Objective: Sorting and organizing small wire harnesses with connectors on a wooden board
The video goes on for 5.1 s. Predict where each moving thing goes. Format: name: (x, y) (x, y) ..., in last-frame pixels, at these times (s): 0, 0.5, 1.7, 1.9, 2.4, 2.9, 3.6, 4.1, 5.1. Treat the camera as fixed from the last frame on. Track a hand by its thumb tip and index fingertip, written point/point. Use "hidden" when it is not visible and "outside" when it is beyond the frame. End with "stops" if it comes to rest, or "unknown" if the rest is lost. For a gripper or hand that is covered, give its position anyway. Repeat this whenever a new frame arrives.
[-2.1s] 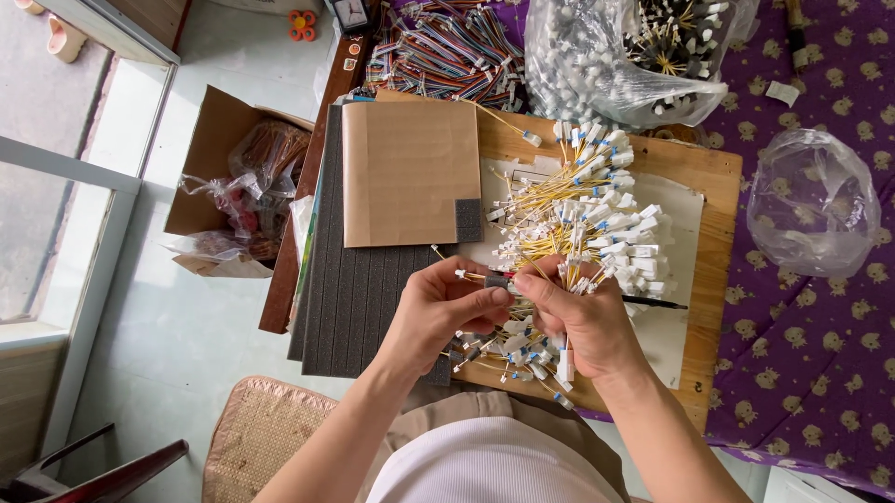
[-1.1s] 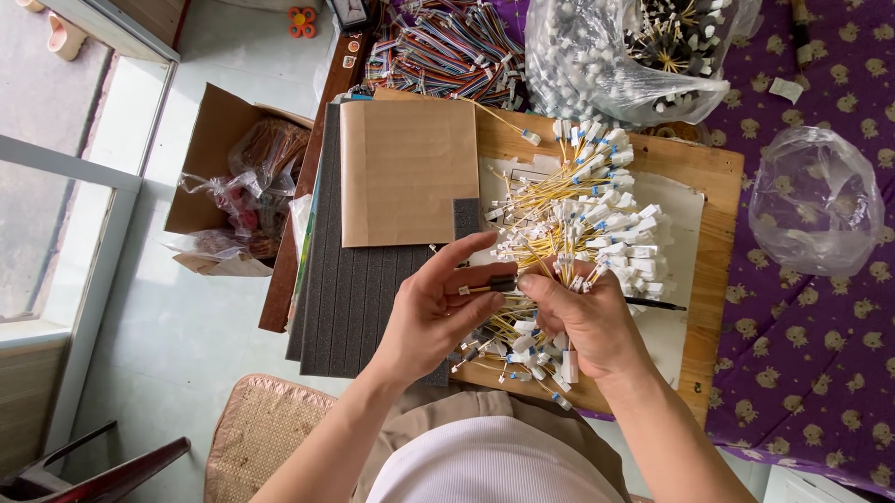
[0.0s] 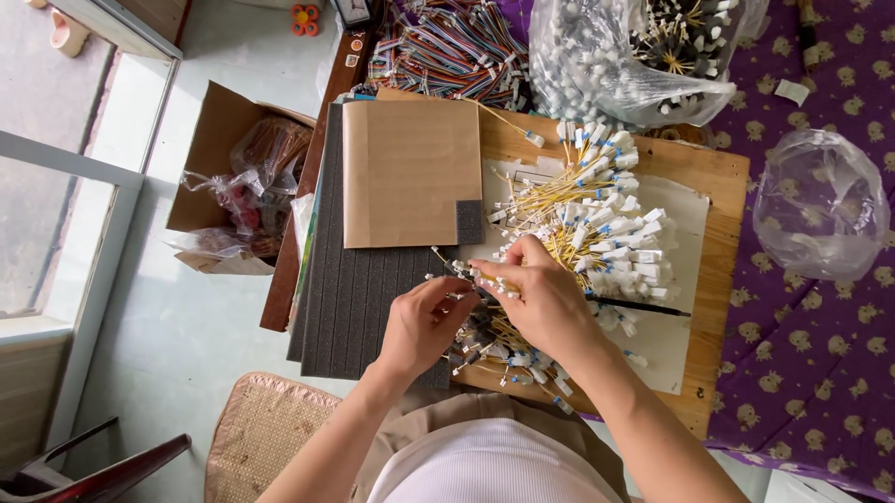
bunch of yellow wires with white connectors: (495, 284) (523, 270) (534, 274) (535, 275) (543, 273) (561, 276) (558, 280) (556, 279) (540, 274)
small gray foam pad: (470, 208) (470, 208) (488, 295) (489, 296) (494, 287) (502, 296) (496, 285) (507, 296) hidden
yellow wire harness with white connectors: hidden hidden hidden hidden (505, 276) (512, 290) (510, 287) (509, 297) hidden
left hand: (470, 300)/(470, 287) (474, 222)/(457, 186) (491, 289)/(488, 297) (493, 284)/(488, 295) (482, 280)/(473, 289) (493, 295)/(503, 276) (479, 282)/(476, 225) (502, 306)/(489, 245) (464, 259)/(465, 258)
right hand: (490, 281)/(480, 266) (502, 278)/(501, 262) (500, 276)/(495, 279) (502, 277)/(494, 277) (512, 278)/(518, 292) (509, 282)/(511, 288) (508, 285)/(510, 296) (505, 290)/(508, 305) (504, 281)/(501, 279)

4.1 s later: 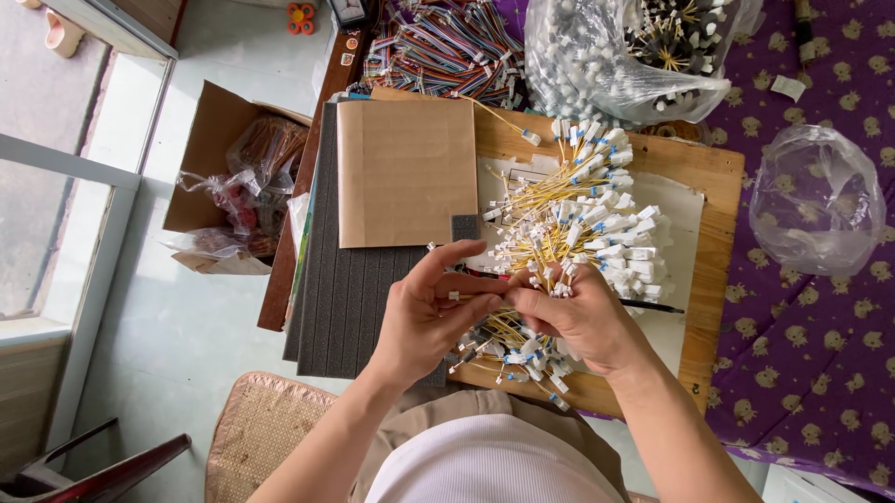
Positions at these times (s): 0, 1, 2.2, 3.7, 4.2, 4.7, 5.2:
bunch of yellow wires with white connectors: (552, 279) (537, 274) (520, 275) (530, 278) (530, 279) (538, 273) (552, 281)
small gray foam pad: (464, 222) (464, 222) (464, 222) (480, 302) (478, 297) (481, 290) (487, 299)
left hand: (498, 306)/(485, 245) (460, 260)/(461, 259) (449, 228)/(448, 214) (482, 289)/(483, 299) (483, 276)/(471, 290) (474, 298)/(483, 322) (490, 310)/(496, 280)
right hand: (501, 291)/(504, 306) (501, 281)/(498, 280) (500, 284)/(496, 278) (501, 285)/(495, 279) (502, 291)/(496, 280) (499, 278)/(499, 281) (501, 291)/(502, 292)

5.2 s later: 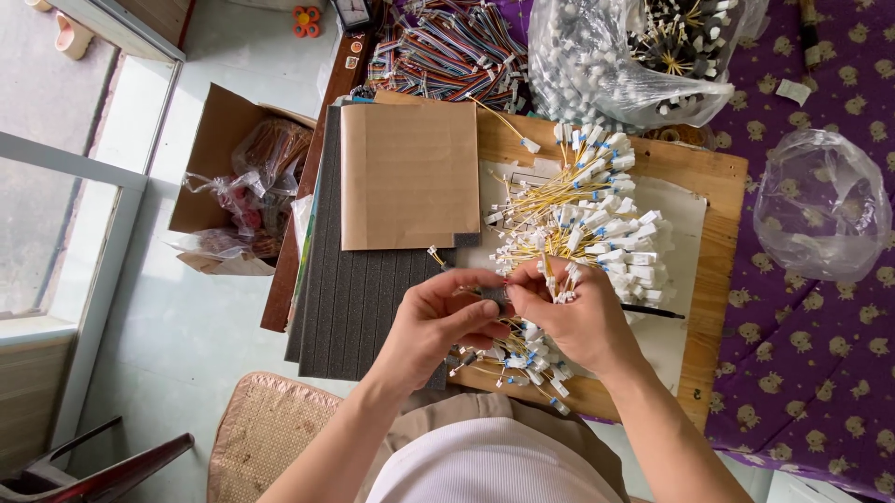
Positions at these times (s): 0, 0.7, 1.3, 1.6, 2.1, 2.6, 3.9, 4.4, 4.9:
bunch of yellow wires with white connectors: (558, 281) (558, 283) (571, 274) (519, 300) (531, 279) (528, 277) (535, 274) (534, 280) (558, 276)
small gray foam pad: (467, 240) (467, 240) (467, 240) (467, 240) (467, 240) (467, 240) (491, 302) (494, 298) (499, 285)
yellow wire harness with white connectors: (506, 293) (510, 296) (500, 318) hidden hidden hidden hidden hidden hidden
left hand: (496, 309)/(502, 280) (500, 321)/(487, 244) (481, 325)/(470, 303) (495, 292)/(493, 280) (458, 264)/(460, 269) (459, 255)/(459, 236) (483, 304)/(481, 303) (488, 289)/(484, 299) (469, 280)/(513, 305)
right hand: (507, 290)/(508, 291) (510, 295)/(513, 302) (546, 265)/(538, 298) (489, 317)/(498, 321) (493, 273)/(511, 277) (512, 286)/(522, 291) (502, 287)/(508, 279) (501, 289)/(503, 278) (515, 282)/(516, 286)

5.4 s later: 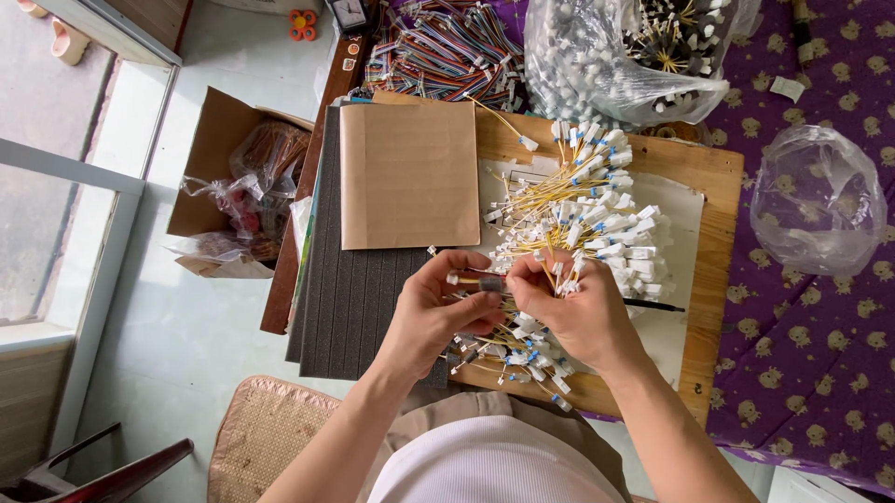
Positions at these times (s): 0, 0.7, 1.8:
bunch of yellow wires with white connectors: (559, 274) (557, 279) (505, 217)
left hand: (497, 298)/(491, 266) (494, 301)/(483, 252) (480, 353)/(495, 297)
right hand: (507, 282)/(509, 290) (496, 288)/(499, 303) (503, 231)/(503, 204)

